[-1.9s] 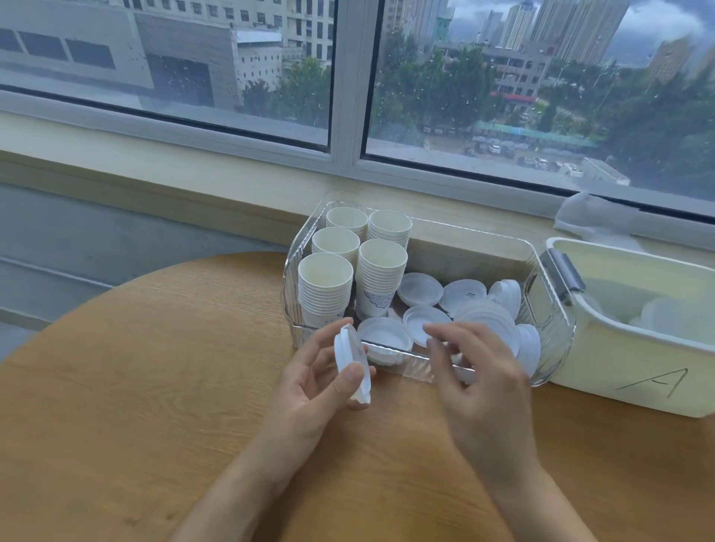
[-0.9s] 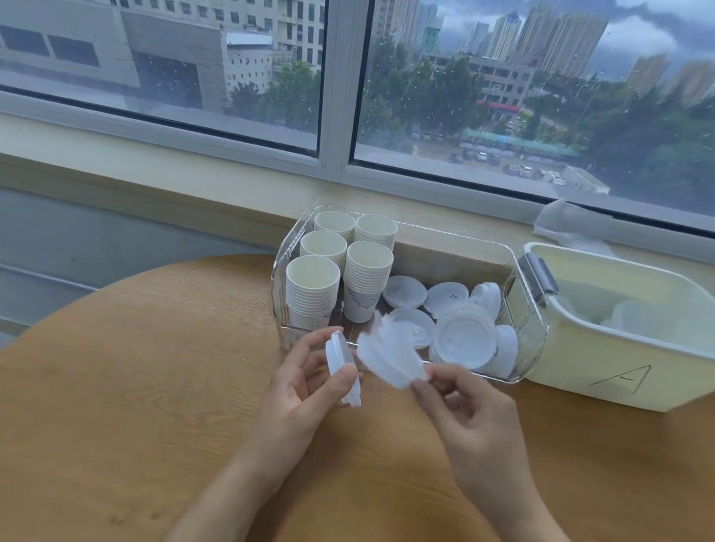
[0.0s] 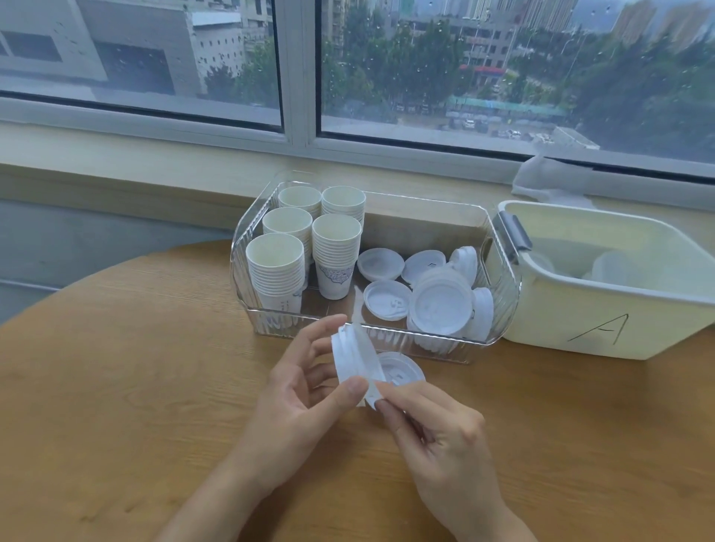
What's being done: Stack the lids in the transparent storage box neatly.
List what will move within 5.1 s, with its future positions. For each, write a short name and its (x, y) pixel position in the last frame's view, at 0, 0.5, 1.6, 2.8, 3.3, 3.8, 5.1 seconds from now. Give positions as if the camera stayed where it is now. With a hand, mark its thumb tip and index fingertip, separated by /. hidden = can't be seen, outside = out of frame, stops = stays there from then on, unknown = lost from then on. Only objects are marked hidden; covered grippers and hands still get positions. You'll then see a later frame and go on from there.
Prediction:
stack of white plastic lids: (347, 363) (361, 367) (365, 385) (361, 382) (330, 360) (359, 384) (372, 387)
white plastic lid: (400, 370) (400, 370) (400, 370) (400, 370) (392, 382) (379, 385) hidden
left hand: (365, 382)/(347, 320) (381, 399)/(362, 327) (380, 402)/(381, 339) (378, 415)/(375, 340) (349, 389)/(337, 322) (374, 422)/(375, 347) (389, 438)/(379, 334)
right hand: (387, 398)/(376, 383) (380, 402)/(361, 400) (366, 427)/(403, 337) (356, 451)/(385, 348) (372, 416)/(397, 358) (368, 431)/(386, 348) (386, 411)/(390, 349)

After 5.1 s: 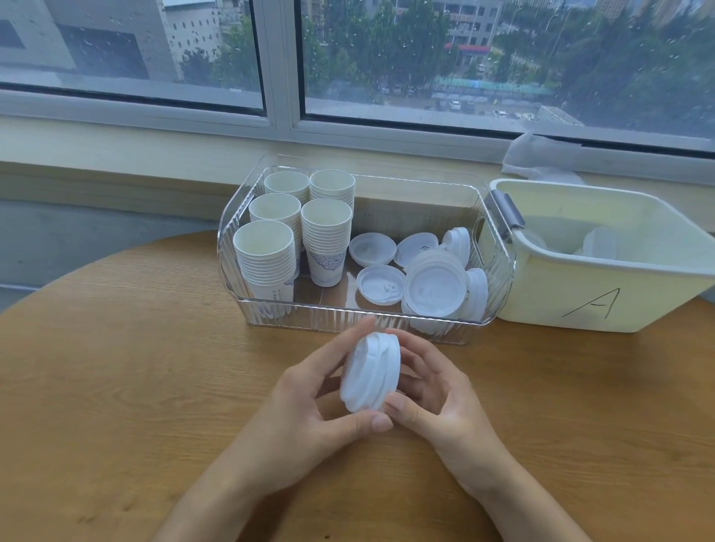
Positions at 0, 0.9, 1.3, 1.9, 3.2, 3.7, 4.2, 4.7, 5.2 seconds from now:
stack of white plastic lids: (370, 372) (373, 357) (385, 363) (393, 377) (314, 336) (316, 337) (327, 345) (330, 353) (314, 337)
white plastic lid: (381, 284) (381, 284) (381, 284) (381, 284) (364, 274) (333, 327) (334, 341) hidden hidden
left hand: (389, 422)/(374, 319) (365, 391)/(369, 323) (370, 398)/(374, 354) (397, 421)/(385, 332) (337, 366)/(318, 307) (343, 365)/(326, 303) (350, 377)/(338, 309) (358, 386)/(351, 307) (344, 360)/(328, 300)
right hand: (384, 395)/(386, 333) (416, 357)/(408, 334) (424, 355)/(404, 328) (409, 358)/(391, 375) (372, 286)/(371, 284) (365, 360)/(364, 360) (362, 380)/(348, 381) (355, 403)/(343, 309) (355, 361)/(342, 292)

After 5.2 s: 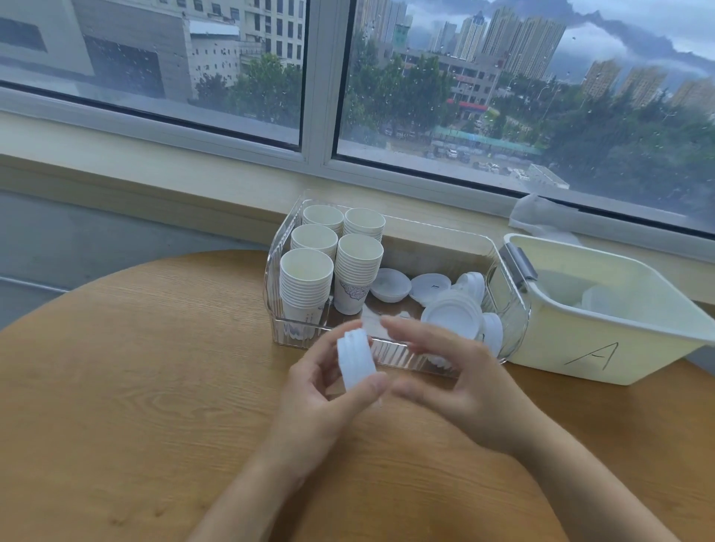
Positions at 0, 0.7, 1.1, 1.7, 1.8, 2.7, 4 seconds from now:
stack of white plastic lids: (356, 361) (332, 349) (337, 352) (342, 355) (345, 356) (362, 370) (341, 356)
white plastic lid: (390, 285) (389, 287) (397, 294) (390, 301) (380, 316) (384, 368) hidden
left hand: (387, 384)/(367, 328) (358, 363)/(337, 319) (365, 371)/(342, 322) (368, 374)/(350, 323) (369, 373)/(354, 323) (377, 382)/(379, 337) (365, 372)/(354, 326)
right hand: (393, 386)/(384, 322) (398, 298)/(391, 288) (402, 298)/(408, 306) (413, 319)/(415, 327) (403, 340)/(404, 348) (373, 414)/(385, 322) (395, 310)/(384, 300)

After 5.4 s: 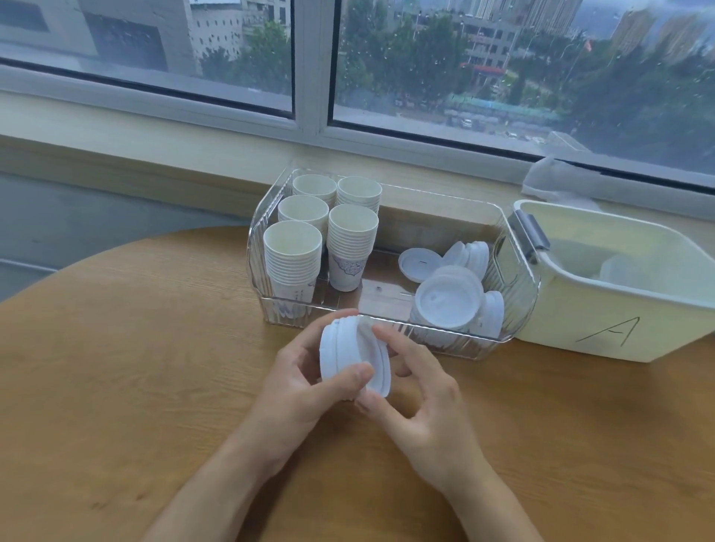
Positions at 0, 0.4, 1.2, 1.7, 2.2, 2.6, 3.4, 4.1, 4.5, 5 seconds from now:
stack of white plastic lids: (352, 355) (352, 353) (347, 360) (357, 351) (349, 349) (346, 345) (350, 350) (378, 370) (378, 372) (388, 371)
short stack of white lids: (448, 300) (448, 300) (448, 300) (448, 300) (448, 300) (443, 297) (409, 341) (404, 374) (400, 377) hidden
left hand: (369, 372)/(362, 318) (368, 370)/(359, 316) (368, 380)/(364, 324) (371, 378)/(361, 319) (373, 362)/(353, 302) (360, 353)/(347, 304) (364, 350)/(356, 304) (402, 404)/(381, 319) (399, 412)/(380, 317) (392, 383)/(371, 310)
right hand: (359, 391)/(374, 328) (365, 387)/(383, 319) (363, 395)/(381, 321) (359, 396)/(391, 318) (384, 361)/(413, 302) (420, 306)/(443, 271) (406, 378)/(432, 310) (390, 415)/(425, 340) (381, 420)/(419, 340) (382, 417)/(416, 336)

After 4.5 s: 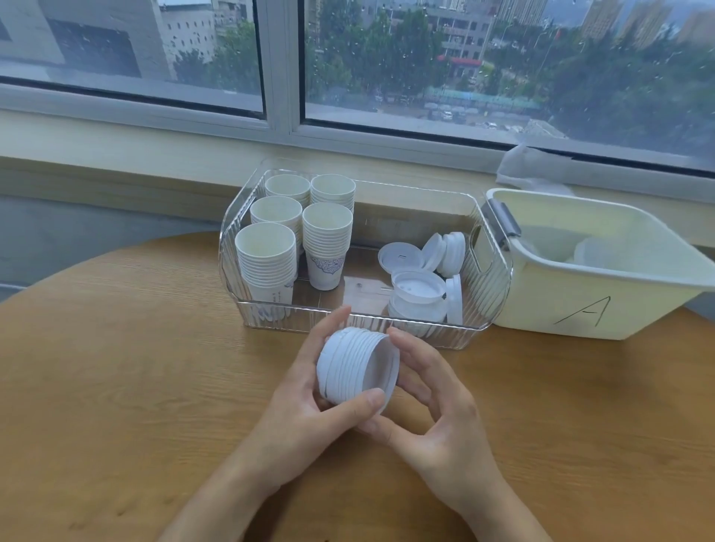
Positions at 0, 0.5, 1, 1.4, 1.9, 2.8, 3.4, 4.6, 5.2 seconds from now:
stack of white plastic lids: (356, 369) (366, 367) (342, 367) (220, 352) stops
white plastic lid: (419, 286) (419, 286) (419, 286) (419, 286) (419, 286) (412, 271) (360, 353) (394, 361) (380, 361)
white plastic lid: (454, 301) (454, 301) (454, 301) (454, 301) (454, 301) (463, 293) (408, 327) (413, 365) (390, 362)
left hand: (379, 407)/(357, 314) (370, 379)/(347, 307) (345, 384)/(337, 337) (219, 362)/(211, 333) (331, 307)/(325, 280) (397, 274)/(396, 272) (350, 352)/(357, 333) (394, 384)/(381, 336) (400, 398)/(373, 326)
right hand: (362, 415)/(396, 333) (364, 413)/(393, 330) (365, 408)/(389, 328) (361, 410)/(386, 331) (430, 334)/(439, 310) (429, 329)/(436, 302) (416, 368)/(428, 356) (400, 392)/(377, 380) (394, 401)/(377, 393)

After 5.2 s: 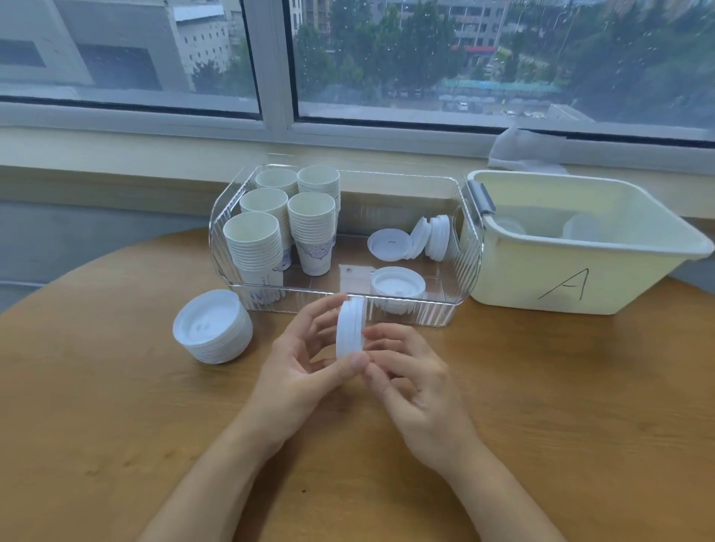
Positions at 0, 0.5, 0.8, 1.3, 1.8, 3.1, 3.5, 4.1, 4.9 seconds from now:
white plastic lid: (350, 329) (362, 346) (364, 346) (363, 352) (317, 323) (323, 324) (325, 325) (326, 324) (332, 319)
white plastic lid: (359, 329) (373, 343) (375, 343) (371, 351) hidden hidden hidden hidden hidden
white plastic lid: (398, 283) (398, 283) (398, 283) (398, 283) (398, 283) (380, 280) (386, 260) (369, 246) (343, 315)
left hand: (365, 360)/(348, 299) (378, 390)/(366, 314) (378, 390)/(365, 310) (384, 399)/(371, 313) (343, 344)/(318, 287) (348, 351)/(326, 290) (351, 349)/(327, 290) (349, 349)/(327, 292) (352, 343)/(334, 289)
right hand: (363, 364)/(350, 359) (375, 365)/(381, 309) (372, 373)/(383, 307) (371, 374)/(374, 318) (371, 278)/(390, 246) (376, 284)/(383, 288) (390, 253)/(391, 265) (393, 254)/(391, 263) (371, 341)/(362, 341)

